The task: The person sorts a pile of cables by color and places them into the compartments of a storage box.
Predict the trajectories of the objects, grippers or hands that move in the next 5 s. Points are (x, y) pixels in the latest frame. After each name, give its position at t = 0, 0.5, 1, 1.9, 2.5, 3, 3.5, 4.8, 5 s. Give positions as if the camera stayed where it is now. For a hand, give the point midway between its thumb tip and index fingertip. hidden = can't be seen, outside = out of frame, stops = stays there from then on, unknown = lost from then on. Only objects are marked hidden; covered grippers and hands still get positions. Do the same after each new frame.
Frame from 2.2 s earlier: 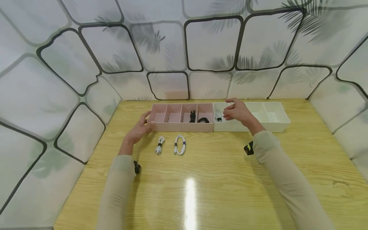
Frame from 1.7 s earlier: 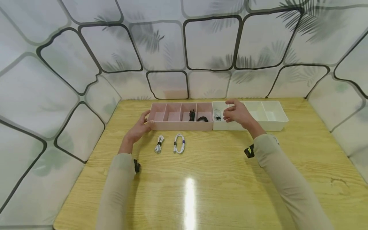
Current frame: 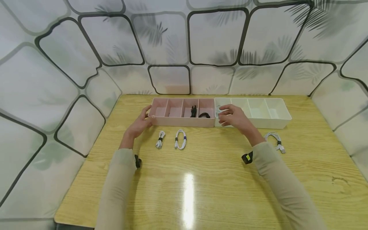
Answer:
white cable in an oval loop: (181, 139) (181, 139) (181, 139) (181, 139) (181, 139) (181, 139) (181, 143) (193, 144) (197, 143)
right hand: (219, 112) (210, 118) (202, 125) (190, 135) (187, 137) (184, 138) (183, 140) (196, 141) (199, 140)

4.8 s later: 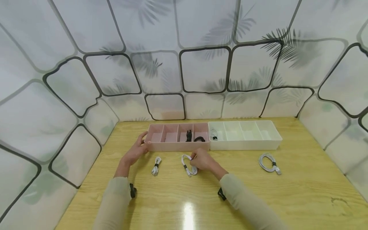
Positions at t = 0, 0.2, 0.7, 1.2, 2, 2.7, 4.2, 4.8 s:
white cable in an oval loop: (189, 165) (193, 164) (205, 151) (221, 139) (231, 132) (231, 130) (231, 134) (231, 134)
right hand: (191, 162) (194, 161) (207, 147) (224, 137) (235, 131) (234, 128) (237, 128) (239, 122)

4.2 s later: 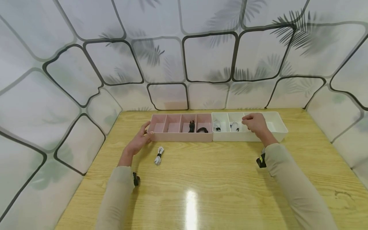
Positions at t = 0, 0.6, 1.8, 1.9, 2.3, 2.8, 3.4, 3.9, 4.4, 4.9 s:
right hand: (242, 120) (244, 115) (235, 114) (233, 115) (220, 120) (196, 132) (170, 142) (160, 146) (161, 152) (168, 163)

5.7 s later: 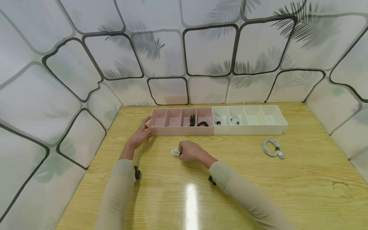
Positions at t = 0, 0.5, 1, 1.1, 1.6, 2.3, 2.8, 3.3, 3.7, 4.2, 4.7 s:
small tightly bundled white cable: (178, 153) (193, 149) (208, 141) (211, 139) (226, 128) (246, 120) (253, 118) (256, 115) (259, 114) stops
right hand: (182, 155) (195, 151) (208, 143) (211, 141) (226, 130) (246, 121) (252, 118) (256, 116) (258, 115) stops

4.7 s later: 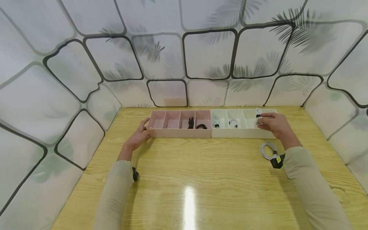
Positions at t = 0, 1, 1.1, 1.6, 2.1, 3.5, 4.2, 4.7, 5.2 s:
small tightly bundled white cable: (258, 116) (253, 126) stops
gray-white cable in a round coil: (269, 151) (269, 151) (269, 151) (269, 151) (269, 151) (271, 150) (272, 151) (271, 145) (276, 137)
right hand: (257, 117) (258, 117) (259, 118) (265, 121) (267, 144) (277, 149) (273, 147) (274, 140) (278, 131)

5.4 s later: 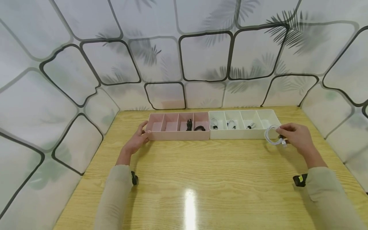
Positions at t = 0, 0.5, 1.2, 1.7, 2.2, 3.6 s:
gray-white cable in a round coil: (274, 135) (276, 124) (273, 120) (272, 119) (269, 119) (269, 123)
right hand: (277, 128) (279, 118) (276, 114) (273, 113) (270, 114) (275, 115)

